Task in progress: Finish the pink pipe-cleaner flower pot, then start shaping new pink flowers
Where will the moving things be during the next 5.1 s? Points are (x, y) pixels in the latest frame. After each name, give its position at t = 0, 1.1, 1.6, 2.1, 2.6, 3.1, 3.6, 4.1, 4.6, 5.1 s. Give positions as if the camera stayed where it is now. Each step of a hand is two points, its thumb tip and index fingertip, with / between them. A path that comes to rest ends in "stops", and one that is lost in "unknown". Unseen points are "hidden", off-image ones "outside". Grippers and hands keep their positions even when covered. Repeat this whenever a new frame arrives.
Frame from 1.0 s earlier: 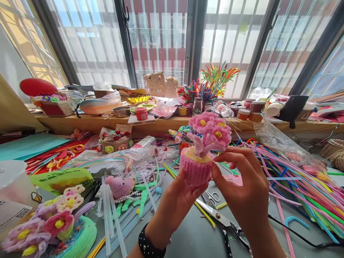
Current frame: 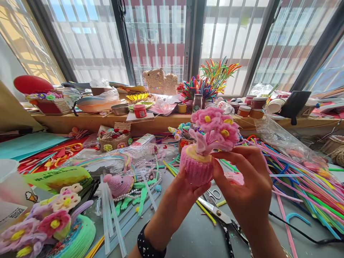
pink pipe-cleaner flower pot: (202, 148) (194, 149) (195, 150) (196, 152) (180, 141) (174, 136) (178, 138) (174, 140) (184, 149) (195, 155)
left hand: (186, 164)/(200, 157) (202, 175)/(182, 153) (203, 177)/(181, 156) (205, 180)/(180, 158) (191, 168)/(170, 150) (161, 158)/(170, 151) (163, 160)/(175, 150) (181, 162)/(172, 145) (198, 175)/(176, 154) (204, 176)/(190, 155)
right hand: (216, 161)/(214, 155) (215, 162)/(211, 159) (211, 171)/(201, 162) (203, 176)/(192, 164) (221, 154)/(219, 155) (194, 180)/(190, 177) (182, 172)/(182, 168) (198, 164)/(199, 166) (208, 157)/(202, 156) (209, 158)/(205, 159)

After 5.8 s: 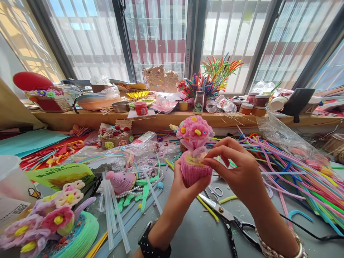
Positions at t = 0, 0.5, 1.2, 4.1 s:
pink pipe-cleaner flower pot: (195, 153) (195, 153) (194, 152) (184, 148)
left hand: (210, 175)/(192, 154) (210, 174)/(192, 155) (208, 173)/(189, 154) (196, 166)/(182, 149)

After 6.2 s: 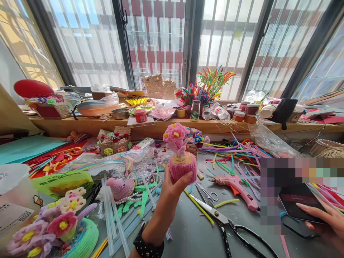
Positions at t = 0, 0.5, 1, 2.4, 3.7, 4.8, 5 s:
pink pipe-cleaner flower pot: (181, 154) (181, 154) (182, 155) (193, 161) (198, 163) (187, 155) (184, 153)
black smartphone: (297, 197) (291, 205) (286, 214) (274, 206) stops
left hand: (192, 171)/(180, 157) (192, 171)/(181, 158) (192, 171)/(181, 157) (204, 182)/(182, 163) (213, 190)/(194, 165) (203, 180)/(186, 160) (198, 176)/(182, 157)

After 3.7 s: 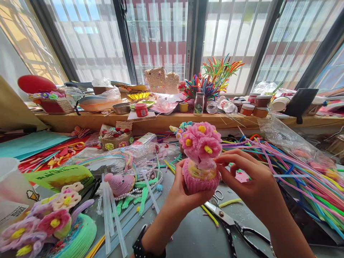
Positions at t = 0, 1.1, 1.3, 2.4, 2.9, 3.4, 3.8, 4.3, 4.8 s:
pink pipe-cleaner flower pot: (200, 160) (188, 151) (184, 149) (183, 149) (185, 152) (185, 151) (187, 151) (190, 153) (191, 154)
left hand: (217, 191)/(196, 162) (206, 179)/(187, 156) (200, 174)/(183, 152) (197, 172)/(179, 153) (197, 172)/(181, 153) (195, 172)/(179, 151) (198, 173)/(182, 155) (202, 175)/(183, 158) (202, 175)/(185, 159)
right hand: (218, 166)/(215, 167) (226, 160)/(219, 144) (227, 157)/(226, 160) unknown

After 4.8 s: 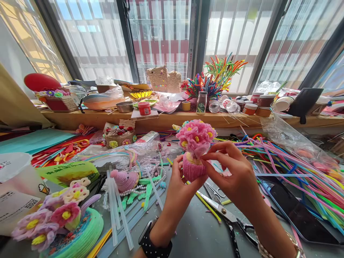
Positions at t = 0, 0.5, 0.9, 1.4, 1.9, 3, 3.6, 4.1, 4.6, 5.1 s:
pink pipe-cleaner flower pot: (195, 152) (194, 152) (194, 152) (194, 152) (179, 146) (169, 142) (171, 143) (180, 144) (181, 146) (187, 148)
left hand: (207, 172)/(189, 156) (207, 173)/(188, 157) (206, 173)/(187, 157) (206, 172)/(186, 156) (195, 164)/(174, 150) (183, 158)/(162, 146) (184, 159)/(164, 147) (195, 162)/(178, 149) (196, 164)/(177, 149) (203, 170)/(185, 154)
right hand: (207, 161)/(202, 159) (207, 160)/(201, 158) (208, 160)/(201, 157) (210, 163)/(199, 158) (216, 163)/(213, 168) (184, 170)/(183, 165) (192, 164)/(192, 166) (205, 159)/(199, 154) (204, 155)/(208, 160) (212, 152)/(211, 149)

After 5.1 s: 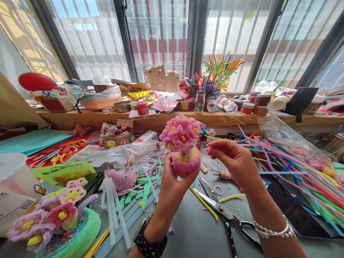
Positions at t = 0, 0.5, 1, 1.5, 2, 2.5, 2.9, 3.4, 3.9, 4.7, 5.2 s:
pink pipe-cleaner flower pot: (184, 147) (192, 149) (192, 150) (191, 150) (190, 149) (190, 149) (189, 148) (189, 149) (191, 150) (187, 148) (193, 149)
left hand: (200, 168)/(183, 153) (205, 172)/(188, 155) (206, 173)/(188, 154) (205, 171)/(187, 154) (205, 171)/(188, 154) (205, 171)/(187, 153) (204, 170)/(187, 153) (204, 170)/(187, 153) (205, 172)/(188, 155) (199, 167)/(180, 149) (201, 167)/(184, 152)
right hand: (209, 151)/(208, 148) (205, 152)/(204, 155) (206, 153)/(205, 154) (208, 153)/(207, 150) (209, 153)/(205, 150) (207, 153)/(204, 150) (209, 155)/(205, 152) (209, 154)/(204, 156) (205, 154)/(203, 153) (198, 164)/(199, 164) (201, 158)/(199, 156)

